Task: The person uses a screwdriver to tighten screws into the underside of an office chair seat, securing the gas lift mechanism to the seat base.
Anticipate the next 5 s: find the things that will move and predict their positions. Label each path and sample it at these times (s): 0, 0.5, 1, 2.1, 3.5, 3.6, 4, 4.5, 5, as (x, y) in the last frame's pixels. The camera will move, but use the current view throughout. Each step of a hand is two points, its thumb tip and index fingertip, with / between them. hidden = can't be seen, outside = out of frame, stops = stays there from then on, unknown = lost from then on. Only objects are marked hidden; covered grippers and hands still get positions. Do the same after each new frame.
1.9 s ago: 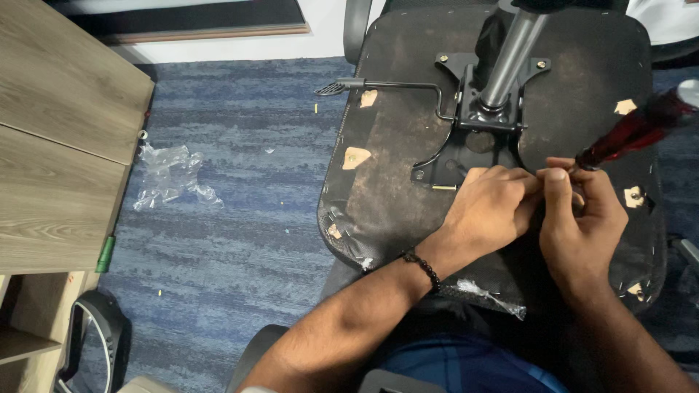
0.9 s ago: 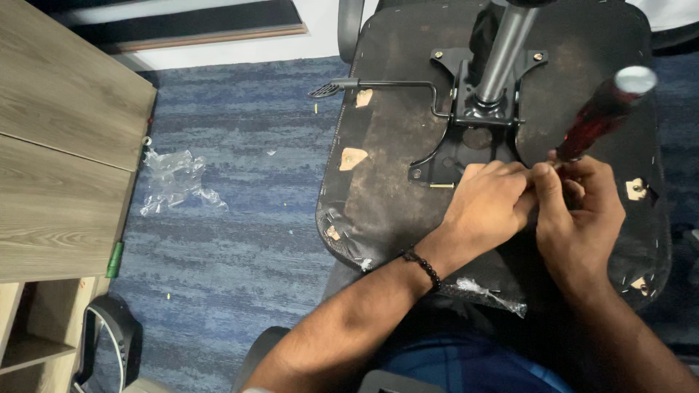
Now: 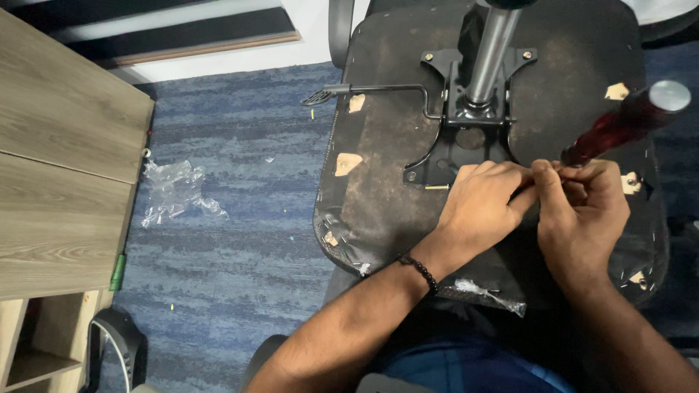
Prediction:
red-handled screwdriver: (598, 142) (578, 122) (566, 133) (589, 123) (589, 124) (592, 121) (572, 125) (598, 127) (604, 125)
right hand: (543, 172)/(565, 177) (550, 166)/(542, 165) (536, 170)/(551, 171) (554, 166)/(556, 153) (543, 162)/(554, 166) (550, 165)/(552, 156) (546, 166)/(551, 160) (552, 166)/(544, 157) (550, 165)/(561, 164)

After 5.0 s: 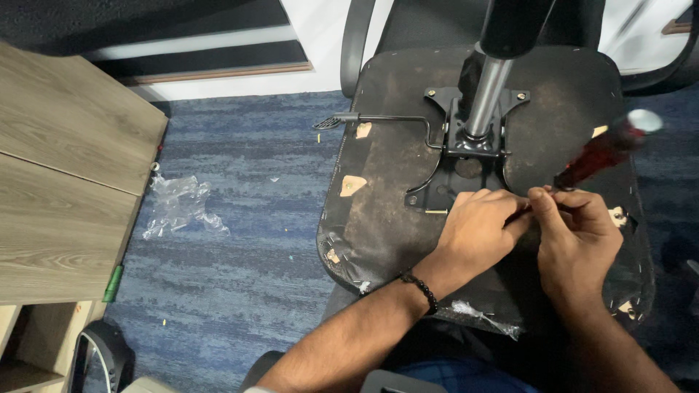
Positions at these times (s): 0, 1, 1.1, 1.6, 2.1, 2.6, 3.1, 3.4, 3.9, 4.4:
red-handled screwdriver: (588, 163) (596, 162) (602, 159) (596, 165) (588, 154) (553, 175) (557, 164) (571, 169) (574, 162) (585, 168)
right hand: (540, 196)/(550, 196) (543, 194)/(541, 187) (552, 193)/(544, 185) (543, 195)/(558, 198) (548, 194)/(538, 187) (530, 200)/(541, 207) (539, 200)/(533, 194) (537, 197)/(549, 199) (543, 199)/(540, 190) (543, 201)/(550, 190)

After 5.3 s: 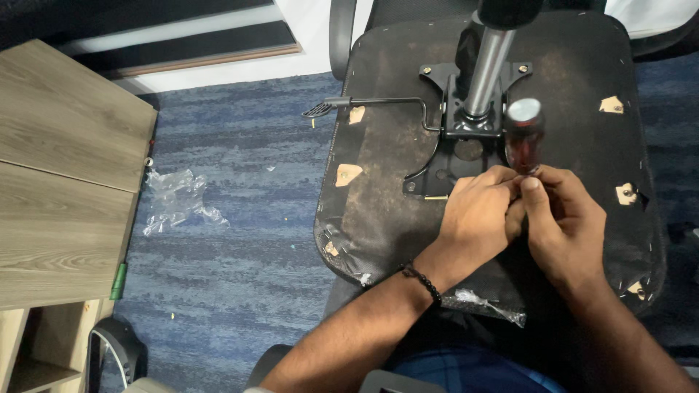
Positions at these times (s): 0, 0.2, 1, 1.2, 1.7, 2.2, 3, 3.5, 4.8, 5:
red-handled screwdriver: (523, 150) (534, 148) (594, 139) (593, 140) (592, 148) (566, 145) (603, 143) (599, 144) (583, 147) (580, 153)
right hand: (527, 183)/(524, 174) (531, 179)/(527, 180) (555, 183)/(546, 178) (550, 176)/(553, 176) (548, 178)/(560, 173) (539, 183)/(547, 179) (556, 175)/(546, 170) (549, 176)/(554, 183) (538, 179)/(547, 183) (536, 179)/(549, 188)

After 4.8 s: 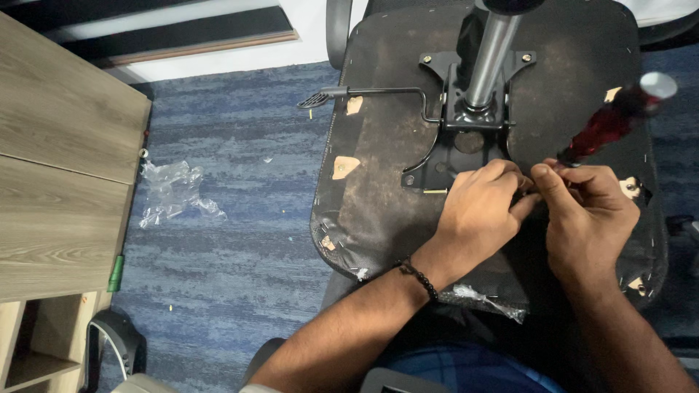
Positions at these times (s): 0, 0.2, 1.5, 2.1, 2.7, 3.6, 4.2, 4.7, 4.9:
red-handled screwdriver: (592, 138) (589, 145) (619, 147) (602, 132) (576, 135) (633, 152) (625, 125) (606, 135) (577, 141)
left hand: (537, 198)/(523, 186) (535, 196)/(527, 183) (533, 194)/(529, 189) (537, 196)/(528, 190) (536, 195)/(524, 185) (535, 192)/(537, 190) (538, 198)/(539, 198) (539, 197)/(534, 195) (538, 199)/(530, 197)
right hand: (544, 172)/(553, 176) (542, 171)/(556, 181) (558, 173)/(557, 167) (555, 173)/(547, 169) (540, 172)/(551, 174) (626, 158)/(638, 174) (633, 114)/(602, 127) outside/(646, 48) (613, 93)/(576, 95)

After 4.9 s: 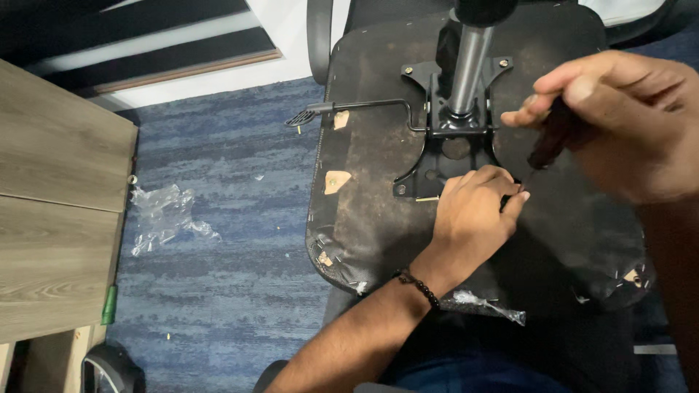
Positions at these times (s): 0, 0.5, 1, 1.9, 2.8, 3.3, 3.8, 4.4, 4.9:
red-handled screwdriver: (554, 138) (565, 151) (555, 143) (551, 154) (545, 145) (542, 138) (562, 147) (547, 144) (582, 130)
left hand: (524, 196)/(516, 195) (523, 194)/(522, 193) (526, 192)/(518, 187) (525, 192)/(531, 186) (526, 189)/(527, 186) (522, 188)/(523, 185) (525, 188)/(525, 180) (523, 190)/(520, 178) (499, 211)/(496, 179)
right hand: (583, 90)/(549, 94) (555, 83)/(589, 154) (635, 42)/(574, 105) (545, 120)/(549, 134) (606, 99)/(570, 111) (566, 93)/(552, 53) (580, 78)/(577, 139) (584, 74)/(555, 135) (564, 126)/(544, 155)

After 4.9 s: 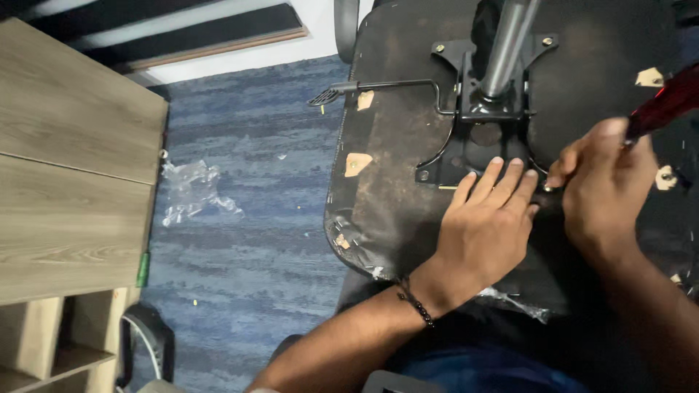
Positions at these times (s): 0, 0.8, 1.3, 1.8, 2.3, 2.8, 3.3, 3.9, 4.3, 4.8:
red-handled screwdriver: (639, 123) (642, 126) (643, 125) (646, 121) (653, 120) (614, 133) (607, 129) (512, 75) (459, 105) (486, 109)
bunch of brass screws: hidden (490, 204) hidden hidden hidden (467, 214) stops
left hand: (532, 208)/(532, 173) (508, 208)/(483, 188) (504, 198)/(499, 185) (508, 206)/(502, 200) (501, 194)/(497, 190) (434, 176)/(440, 165) (424, 181)/(425, 173) (421, 181)/(419, 176) (424, 179)/(420, 183) (416, 175)/(415, 163)
right hand: (618, 118)/(590, 149) (620, 121)/(593, 142) (626, 125)/(596, 141) (632, 124)/(594, 145) (645, 135)/(593, 159) (592, 142)/(562, 170) (587, 140)/(559, 167) (516, 83)/(484, 90) (442, 110)/(437, 109) (473, 107)/(464, 111)

